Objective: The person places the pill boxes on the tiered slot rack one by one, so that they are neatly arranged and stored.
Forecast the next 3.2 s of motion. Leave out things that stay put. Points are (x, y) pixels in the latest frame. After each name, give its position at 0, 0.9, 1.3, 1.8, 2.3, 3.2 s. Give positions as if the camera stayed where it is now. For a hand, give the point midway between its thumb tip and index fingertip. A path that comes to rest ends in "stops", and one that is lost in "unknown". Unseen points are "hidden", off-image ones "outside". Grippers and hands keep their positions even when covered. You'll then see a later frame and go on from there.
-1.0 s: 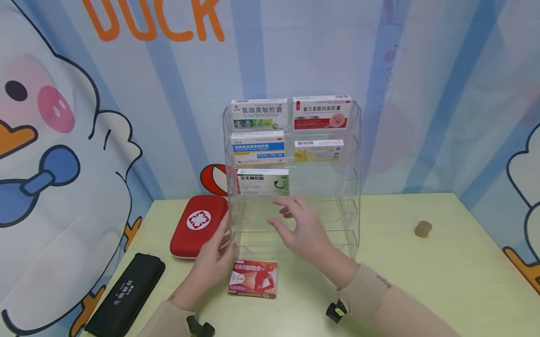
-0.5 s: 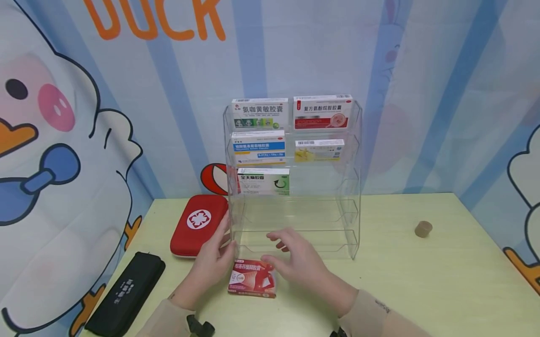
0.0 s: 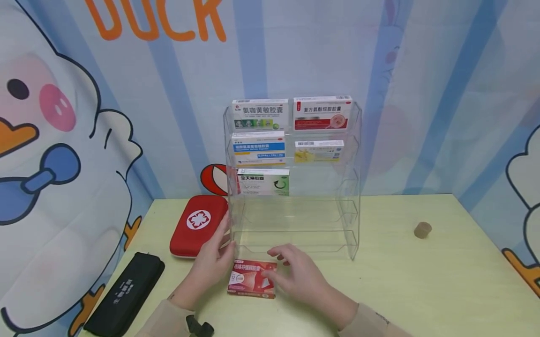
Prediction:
red pill box: (252, 279) (254, 278) (260, 274) (273, 249) (306, 199) (317, 180)
right hand: (265, 256) (265, 264) (271, 258) (285, 240) (319, 198) (327, 176)

